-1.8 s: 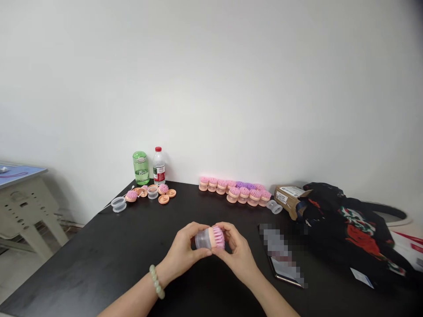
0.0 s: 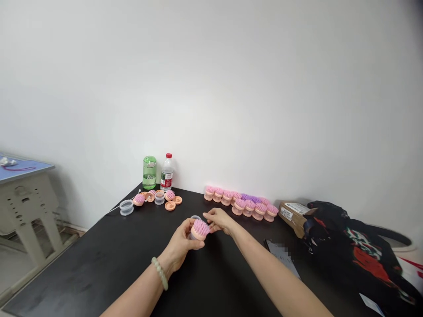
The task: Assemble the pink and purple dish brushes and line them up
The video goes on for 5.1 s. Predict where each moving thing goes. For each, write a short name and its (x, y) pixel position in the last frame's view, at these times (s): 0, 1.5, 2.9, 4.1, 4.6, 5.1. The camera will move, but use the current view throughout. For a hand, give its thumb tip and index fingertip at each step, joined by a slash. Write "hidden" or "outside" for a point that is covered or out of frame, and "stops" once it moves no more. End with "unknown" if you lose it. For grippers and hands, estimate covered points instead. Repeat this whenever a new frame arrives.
pink brush head with clear body: (199, 232) (217, 251) (214, 247) (159, 208) (201, 232) (207, 241)
round peach end cap: (170, 205) (170, 205) (170, 205) (176, 203) (224, 228) (223, 245)
left hand: (208, 246)/(202, 226) (216, 241)/(214, 252) (210, 260)/(211, 246) (167, 204)/(155, 199) (204, 236)/(201, 224) (218, 256)/(209, 234)
right hand: (201, 213)/(207, 215) (222, 261)/(216, 245) (215, 249)/(217, 234) (176, 215)/(172, 211) (222, 237)/(229, 230) (216, 257)/(223, 232)

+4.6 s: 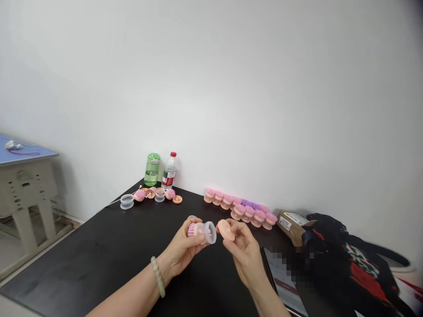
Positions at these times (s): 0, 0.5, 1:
pink brush head with clear body: (202, 232) (207, 242) (207, 243)
round peach end cap: (225, 230) (225, 245) (224, 247)
left hand: (206, 236)/(202, 224) (218, 257)/(209, 235) (217, 254)/(207, 239)
right hand: (223, 239)/(230, 232) (215, 258)/(224, 235) (216, 261)/(221, 236)

